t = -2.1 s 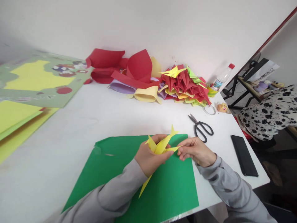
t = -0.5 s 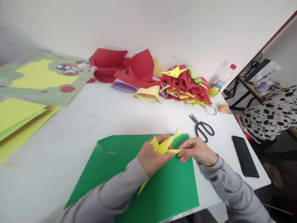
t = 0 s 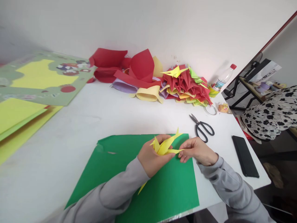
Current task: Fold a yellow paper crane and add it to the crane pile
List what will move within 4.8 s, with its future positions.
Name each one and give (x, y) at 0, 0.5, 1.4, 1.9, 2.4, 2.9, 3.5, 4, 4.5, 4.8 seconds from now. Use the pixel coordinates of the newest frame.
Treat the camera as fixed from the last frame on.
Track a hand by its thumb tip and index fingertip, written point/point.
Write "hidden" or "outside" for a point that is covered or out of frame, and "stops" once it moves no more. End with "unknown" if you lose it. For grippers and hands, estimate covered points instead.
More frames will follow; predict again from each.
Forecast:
left hand: (174, 153)/(171, 140) (174, 153)/(171, 140) (174, 152)/(170, 139) (172, 147)/(167, 136) (174, 147)/(168, 137) (178, 150)/(172, 138) stops
right hand: (178, 155)/(179, 154) (178, 157)/(179, 155) (178, 154)/(180, 155) (179, 143)/(178, 147) (179, 146)/(178, 149) (183, 146)/(177, 148) (181, 145)/(176, 146) (182, 141)/(178, 144) (180, 144)/(177, 144) (179, 146)/(177, 145)

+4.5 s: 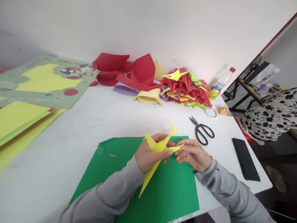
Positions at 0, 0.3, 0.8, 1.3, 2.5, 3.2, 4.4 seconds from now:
yellow paper crane: (159, 148) (159, 148) (159, 148) (159, 149) (158, 147) (159, 147) (163, 161)
left hand: (176, 151)/(170, 139) (176, 151)/(170, 140) (176, 152)/(169, 140) (176, 152)/(169, 140) (174, 149)/(168, 137) (174, 149)/(167, 136) (176, 162)/(180, 154)
right hand: (180, 147)/(177, 147) (179, 149)/(177, 148) (179, 150)/(177, 153) (180, 149)/(181, 152) (179, 147)/(177, 152) (177, 148)/(177, 152) (179, 155)/(177, 148)

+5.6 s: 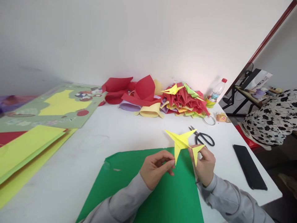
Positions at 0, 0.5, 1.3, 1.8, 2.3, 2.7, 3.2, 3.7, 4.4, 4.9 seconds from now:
yellow paper crane: (182, 142) (184, 141) (171, 156) (166, 162) (166, 160) (168, 160) (171, 159) (178, 168) stops
left hand: (176, 161)/(175, 162) (174, 155)/(173, 159) (169, 149)/(171, 148) (163, 149)/(163, 146) (163, 161)/(167, 159) (164, 160)/(167, 159) (166, 157)/(170, 159) (171, 167)/(176, 168) (170, 166)/(177, 167) (171, 164)/(178, 166)
right hand: (190, 150)/(189, 151) (192, 152)/(192, 152) (179, 172)/(177, 171) (176, 166)/(175, 167) (177, 165)/(176, 165) (176, 168)/(176, 162) (185, 150)/(185, 153) (185, 150)/(185, 147) (184, 152)/(185, 153) (187, 151)/(185, 152)

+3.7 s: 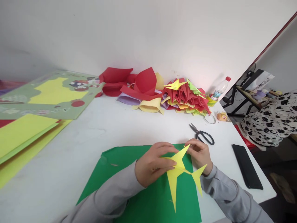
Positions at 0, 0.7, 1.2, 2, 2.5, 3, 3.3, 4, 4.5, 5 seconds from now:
yellow paper crane: (177, 166) (177, 165) (178, 164) (178, 163) (178, 163) (179, 163) (177, 161) (173, 156) stops
left hand: (171, 164)/(176, 166) (170, 163)/(177, 165) (170, 161)/(178, 163) (171, 161)/(178, 162) (171, 161)/(178, 162) (171, 160)/(178, 162) (169, 159)/(175, 160) (168, 153)/(169, 152) (159, 146)/(160, 144) (164, 156)/(164, 156)
right hand: (185, 148)/(186, 145) (184, 150)/(185, 151) (187, 149)/(185, 149) (188, 147)/(185, 149) (186, 148)/(183, 146) (183, 147)/(181, 148) (186, 144)/(186, 141) (196, 137)/(193, 139) (197, 142)/(195, 141) (177, 158)/(180, 157)

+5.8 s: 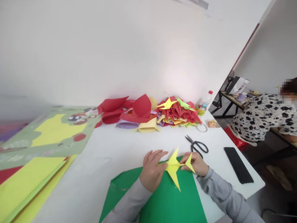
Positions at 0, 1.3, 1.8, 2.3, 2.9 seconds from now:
yellow paper crane: (174, 165) (201, 104) (198, 106) (195, 108) (195, 108)
left hand: (161, 164)/(166, 168) (152, 150)/(155, 143) (152, 150)/(154, 143) (153, 149)/(154, 143) (150, 150)/(155, 147)
right hand: (181, 168)/(181, 164) (204, 105)/(205, 105) unknown

